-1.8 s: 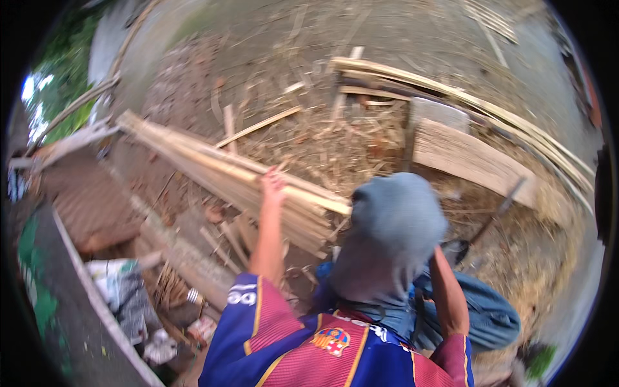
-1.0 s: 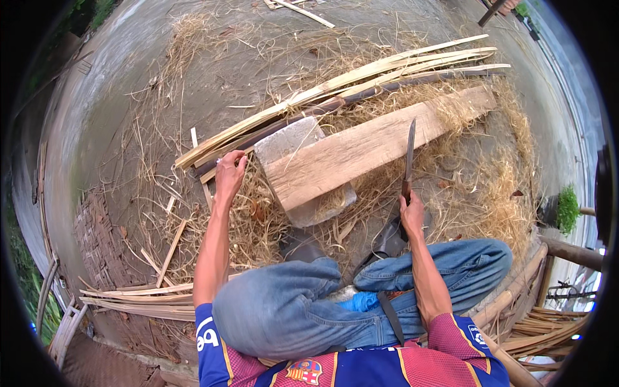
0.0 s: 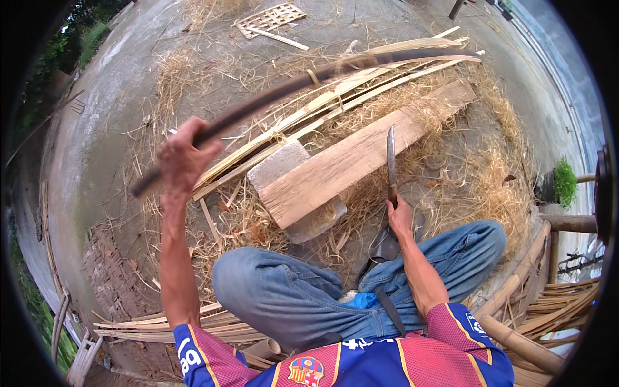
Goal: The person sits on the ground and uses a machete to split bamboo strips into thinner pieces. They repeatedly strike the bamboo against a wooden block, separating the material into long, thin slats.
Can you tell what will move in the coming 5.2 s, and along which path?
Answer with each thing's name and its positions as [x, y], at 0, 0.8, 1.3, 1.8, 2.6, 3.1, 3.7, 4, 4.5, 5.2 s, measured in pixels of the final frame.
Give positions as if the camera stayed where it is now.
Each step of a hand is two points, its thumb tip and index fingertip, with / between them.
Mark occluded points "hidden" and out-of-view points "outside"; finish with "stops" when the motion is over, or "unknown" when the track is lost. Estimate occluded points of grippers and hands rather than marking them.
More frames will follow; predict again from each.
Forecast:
machete with wooden handle: [392, 166] [343, 178] [347, 175] [316, 192] [408, 134] [413, 159] [403, 155] [400, 154] [411, 154] [414, 156]
bundle of dark-backed bamboo strips: [300, 83] [341, 142] [333, 151] [332, 156] [291, 150] [259, 195] stops
long pale bamboo slat: [161, 320] [161, 320] [161, 320] [161, 320] [161, 320] [161, 320] [190, 302] [192, 310] [180, 307] [181, 322]
short flat bamboo piece: [180, 280] [180, 280] [180, 280] [180, 280] [180, 280] [180, 280] [180, 280] [180, 280] [180, 280] [160, 278]
left hand: [216, 141]/[206, 138] [254, 225]/[252, 238] [265, 260]/[245, 247] [264, 255]/[248, 246] [244, 202]/[231, 201] [264, 220]/[235, 209] [227, 287]/[212, 298] [227, 290]/[213, 306] [209, 282]/[193, 291] [188, 262]/[185, 253]
right hand: [387, 201]/[394, 198] [352, 208]/[355, 215] [344, 201]/[346, 209] [326, 228]/[333, 229] [370, 148]/[377, 143] [388, 172]/[389, 170] [387, 168]/[390, 163] [392, 168]/[393, 165] [401, 168]/[399, 167] [404, 174]/[400, 175]

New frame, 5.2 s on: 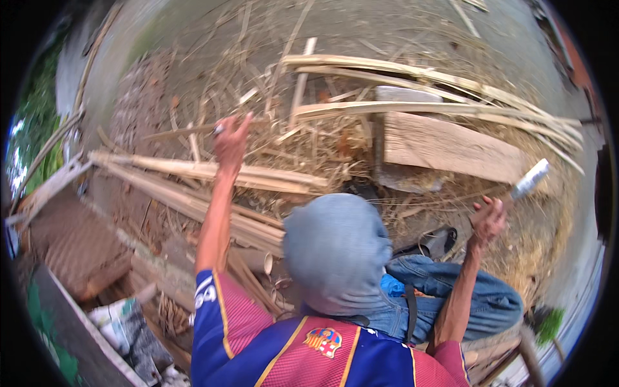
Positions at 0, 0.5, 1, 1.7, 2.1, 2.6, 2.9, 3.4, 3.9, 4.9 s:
machete with wooden handle: [515, 193] [494, 189] [486, 229] [522, 219] [482, 180] [471, 182] [480, 178] [460, 175] [461, 171] [375, 196]
bundle of dark-backed bamboo strips: [450, 109] [450, 109] [497, 116] [548, 165] stops
long pale bamboo strip: hidden hidden hidden [498, 154] [492, 168] [492, 160] [491, 159] [488, 158] [479, 155] [494, 148]
left hand: [244, 130]/[249, 119] [264, 138]/[255, 127] [342, 98]/[339, 91] [370, 157]/[360, 166] [379, 159]/[367, 172] [360, 154]/[343, 169] [350, 158]/[333, 174] [343, 163]/[329, 175] [325, 167]/[312, 179] [485, 132]/[468, 124]
right hand: [500, 200]/[492, 198] [475, 203]/[471, 203] [473, 232]/[465, 229] [516, 217]/[507, 217] [471, 194]/[468, 208] [461, 195]/[459, 216] [468, 195]/[468, 212] [463, 195]/[462, 209] [469, 189]/[467, 208] [376, 211]/[377, 211]

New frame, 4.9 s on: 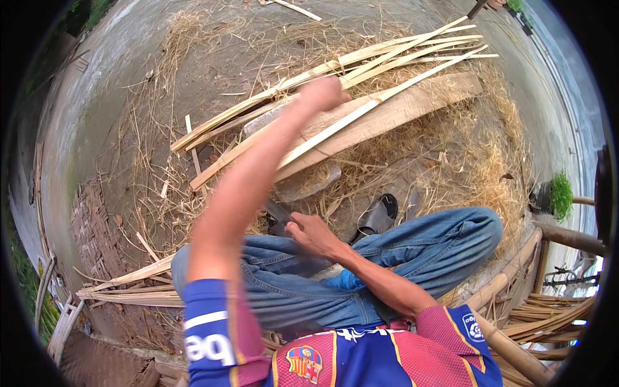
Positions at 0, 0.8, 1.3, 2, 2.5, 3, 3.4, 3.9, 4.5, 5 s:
machete with wooden handle: [282, 215] [327, 163] [315, 174] [294, 191] [329, 162] [305, 190] [285, 210] [307, 175] [319, 170] [295, 194]
long pale bamboo strip: [368, 107] [356, 124] [352, 125] [354, 126] [352, 128] [351, 131] [352, 131] [355, 120] stops
left hand: [349, 101]/[332, 105] [374, 117]/[365, 110] [374, 116]/[365, 110] [373, 114]/[366, 110] [379, 120]/[364, 122] [379, 121]/[366, 124] [380, 120]/[366, 124] [382, 110]/[371, 106] [359, 116]/[364, 116] [362, 115]/[362, 120]
right hand: [288, 226]/[293, 225] [317, 205]/[319, 198] [308, 218]/[311, 215] [301, 236]/[299, 219] [324, 204]/[328, 196] [309, 234]/[310, 222] [304, 220]/[307, 227] [311, 223]/[315, 207] [318, 209]/[321, 202] [307, 230]/[309, 216]

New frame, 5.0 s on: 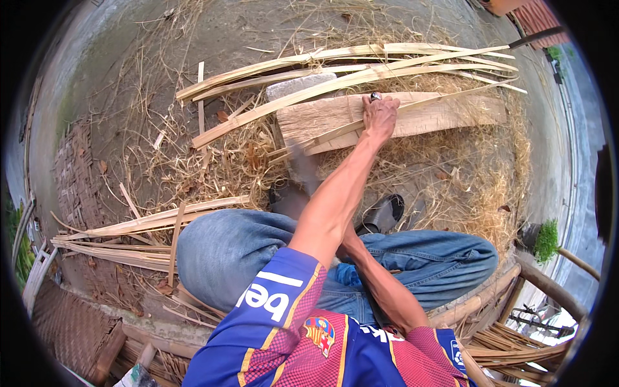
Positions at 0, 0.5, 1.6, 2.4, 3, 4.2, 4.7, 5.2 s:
machete with wooden handle: [307, 174] [326, 157] [321, 165] [327, 158] [316, 155] [358, 145] [353, 149] [411, 129]
long pale bamboo strip: [387, 113] [383, 114] [386, 115] [384, 113] [390, 111] [402, 113] [392, 119] [371, 124]
left hand: [392, 108]/[391, 113] [397, 116]/[389, 107] [399, 121]/[390, 112] [397, 118]/[389, 110] [407, 114]/[395, 91] [291, 159]/[281, 166] [275, 174]/[269, 187] [254, 164]/[256, 174]
right hand: [312, 216]/[316, 200] [320, 200]/[321, 192] [324, 206]/[326, 198] [316, 205]/[318, 192] [323, 195]/[323, 193] [362, 168]/[375, 181] [370, 172]/[384, 181] [411, 150]/[414, 169]

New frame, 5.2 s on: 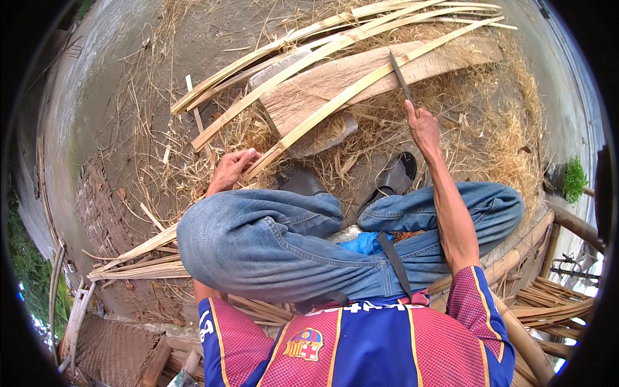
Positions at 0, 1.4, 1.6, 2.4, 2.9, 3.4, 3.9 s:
machete with wooden handle: [402, 83] [371, 101] [392, 90] [419, 77] [387, 88] [391, 85] [366, 96]
long pale bamboo strip: [358, 87] [380, 74] [370, 83] [379, 79] [367, 89] [387, 72] [373, 80]
left hand: [254, 151]/[259, 161] [261, 165]/[256, 182] [246, 183]/[245, 197] [250, 176]/[243, 195] [254, 181]/[249, 195] [286, 148]/[272, 159] [256, 171]/[245, 182]
right hand: [407, 103]/[417, 123] [380, 121]/[394, 137] [394, 110]/[403, 130] [423, 92]/[425, 113] [396, 104]/[401, 125] [395, 106]/[407, 129] [379, 116]/[393, 133]

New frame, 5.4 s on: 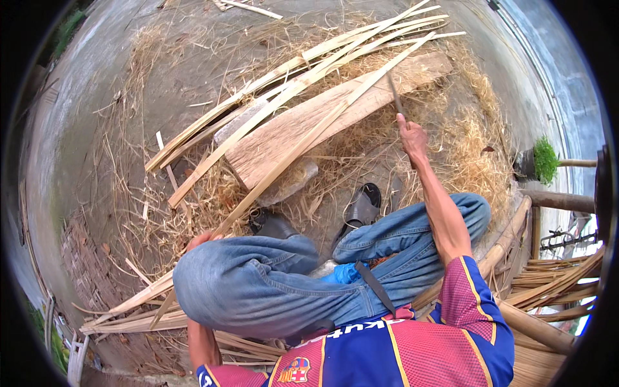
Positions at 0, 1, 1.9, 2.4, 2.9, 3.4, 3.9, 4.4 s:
machete with wooden handle: [399, 104] [334, 105] [311, 139] [325, 136] [319, 137] [278, 204] [307, 166] [344, 111]
long pale bamboo strip: [314, 133] [292, 137] [319, 111] [311, 128] [307, 128] [316, 123] [304, 116] [312, 122]
left hand: [235, 221]/[230, 227] [241, 209]/[243, 227] [257, 199]/[253, 211] [240, 229]/[238, 244] [208, 275]/[212, 290] [238, 221]/[238, 237] [222, 240]/[227, 247] [200, 279]/[202, 282]
right hand: [399, 114]/[406, 137] [342, 124]/[358, 140] [315, 172]/[335, 182] [337, 151]/[354, 163] [338, 140]/[355, 151] [302, 202]/[321, 205] [321, 179]/[339, 184] [352, 134]/[367, 151]

